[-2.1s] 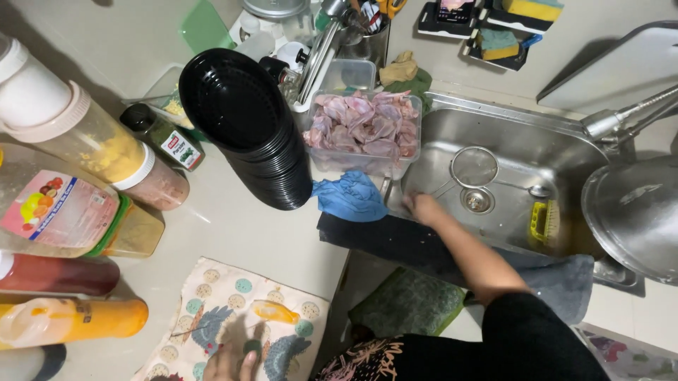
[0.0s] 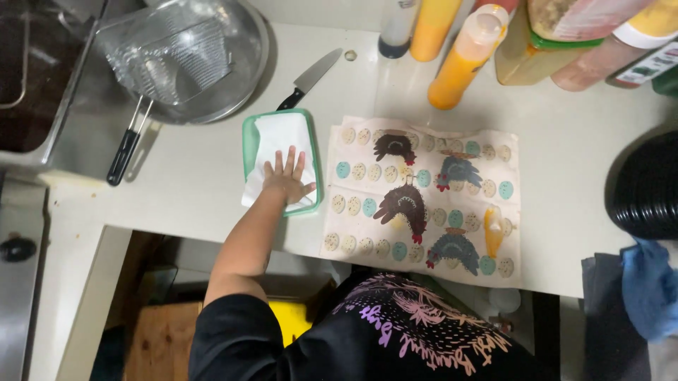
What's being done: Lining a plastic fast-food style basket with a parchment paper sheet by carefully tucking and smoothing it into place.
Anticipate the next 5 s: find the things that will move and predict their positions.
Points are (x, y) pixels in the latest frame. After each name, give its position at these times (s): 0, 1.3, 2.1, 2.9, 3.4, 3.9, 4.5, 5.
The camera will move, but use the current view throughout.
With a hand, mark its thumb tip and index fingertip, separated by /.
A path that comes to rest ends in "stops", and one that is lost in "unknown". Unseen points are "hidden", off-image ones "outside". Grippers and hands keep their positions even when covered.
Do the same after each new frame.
orange ice pop in plastic wrapper: (493, 231) (493, 231) (486, 230) outside outside outside hidden hidden
black oval plastic basket: hidden (388, 201) (391, 188) (386, 191) (385, 186) (388, 193) (384, 188) (384, 188)
white parchment sheet: (280, 157) (391, 203) (395, 187) (390, 188) (387, 183) (385, 189) stops
left hand: (316, 184)/(302, 156) (411, 214)/(407, 187) (416, 210)/(414, 190) (402, 239)/(403, 220) (411, 234)/(408, 220) (419, 241)/(422, 222) (450, 258)/(452, 242) (474, 269)/(481, 259)
right hand: (609, 191)/(607, 176) (415, 229)/(416, 208) (479, 248)/(490, 246) outside outside outside outside outside

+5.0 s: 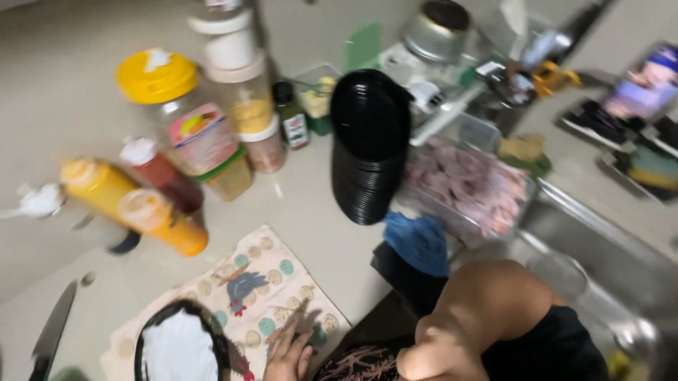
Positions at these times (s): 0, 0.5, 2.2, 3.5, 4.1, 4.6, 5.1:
left hand: (307, 347)/(309, 332) (326, 370)/(340, 361) outside outside outside outside outside
right hand: (436, 373)/(435, 366) outside outside (321, 320)/(307, 299) (310, 301)/(303, 262) unknown

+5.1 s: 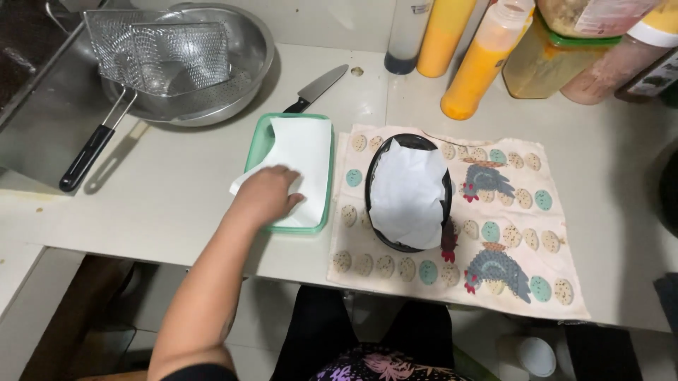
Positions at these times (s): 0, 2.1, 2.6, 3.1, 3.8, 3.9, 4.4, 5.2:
white parchment sheet: (291, 169) (285, 151) (283, 158) (397, 133) (407, 190) (408, 190) (411, 202) (410, 193)
left hand: (300, 198)/(298, 176) (322, 191)/(309, 155) (293, 186)/(297, 169) (392, 164)/(393, 167) (411, 204)/(417, 173) (415, 204)/(422, 174) (422, 204)/(418, 193) (417, 207)/(426, 178)
right hand: (605, 158)/(624, 139) outside unknown

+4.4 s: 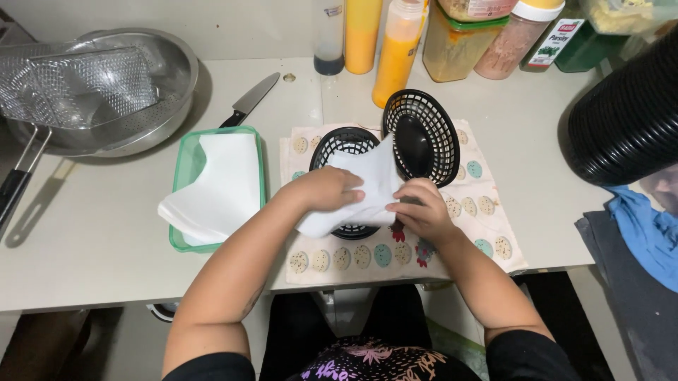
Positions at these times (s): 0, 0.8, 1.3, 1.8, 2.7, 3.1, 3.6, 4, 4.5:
black oval plastic basket: (422, 138) (422, 138) (422, 138) (425, 143) (455, 146) (363, 160) (349, 182) stops
white parchment sheet: (352, 193) (354, 186) (356, 185) (352, 181) (351, 177) (340, 205) hidden hidden hidden
white parchment sheet: hidden (475, 209) (419, 131) (430, 139) (464, 140) (374, 145) (367, 159) (357, 136) (352, 170)
left hand: (363, 193)/(360, 184) (365, 198)/(370, 169) (369, 208)/(370, 181) (383, 230)/(370, 201) (372, 192)/(370, 157) (320, 127)/(317, 115) (345, 152)/(342, 134) (318, 140)/(301, 113) (370, 191)/(366, 150)
right hand: (391, 212)/(387, 207) (527, 244)/(518, 232) (446, 138)/(447, 131) (444, 147)/(468, 125) (477, 157)/(482, 151) (398, 155)/(406, 145) (392, 155)/(396, 148) (393, 134)/(398, 128) (379, 159)/(388, 148)

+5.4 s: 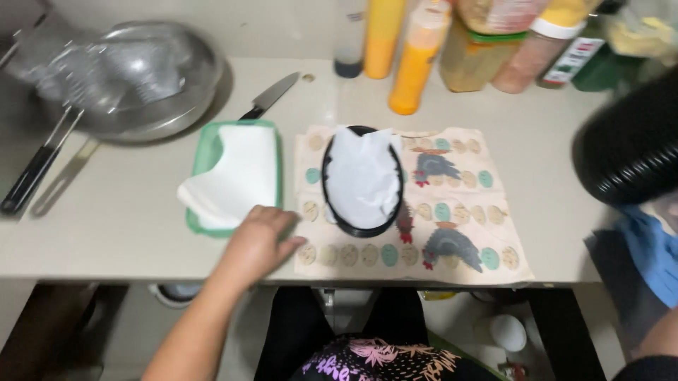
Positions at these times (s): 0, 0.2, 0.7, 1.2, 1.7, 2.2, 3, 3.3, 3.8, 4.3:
black oval plastic basket: hidden hidden (402, 158) (356, 189) stops
white parchment sheet: hidden hidden hidden (242, 188) (228, 193) (226, 186) (319, 146) (360, 179) (371, 183) (377, 200)
left hand: (298, 238)/(295, 218) (284, 247)/(277, 226) (218, 229)/(223, 216) (213, 224)/(217, 228) (204, 223)/(203, 222) (200, 225)/(201, 224) (329, 182)/(335, 183) (356, 214)/(353, 219) (372, 240)/(352, 232) (349, 218)/(351, 209)

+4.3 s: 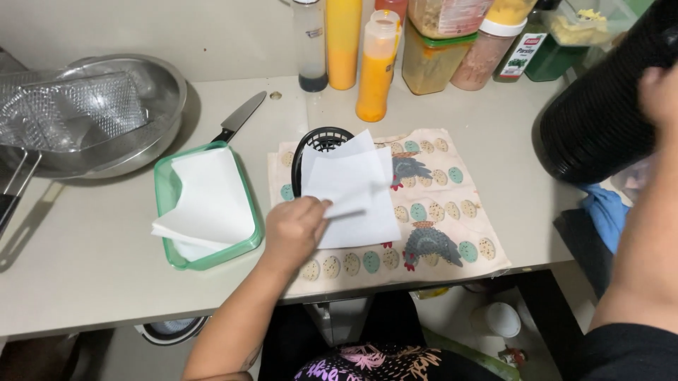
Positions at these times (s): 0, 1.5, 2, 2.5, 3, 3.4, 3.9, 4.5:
black oval plastic basket: hidden (337, 179) (334, 179) (335, 193) stops
black oval plastic basket: hidden hidden hidden hidden hidden hidden outside (671, 20)
white parchment sheet: (350, 193) (342, 184) (339, 184) (346, 188) (337, 170) (332, 189) stops
white parchment sheet: (341, 205) (95, 179) (268, 192) (261, 182) (265, 192) (264, 188) (280, 180) (188, 242)
left hand: (325, 213)/(326, 204) (200, 217)/(207, 207) (293, 149)/(290, 155) (307, 146)/(290, 158) (307, 166)/(283, 162) (299, 183)/(286, 174) (311, 173)/(279, 174) (151, 287)/(55, 307)

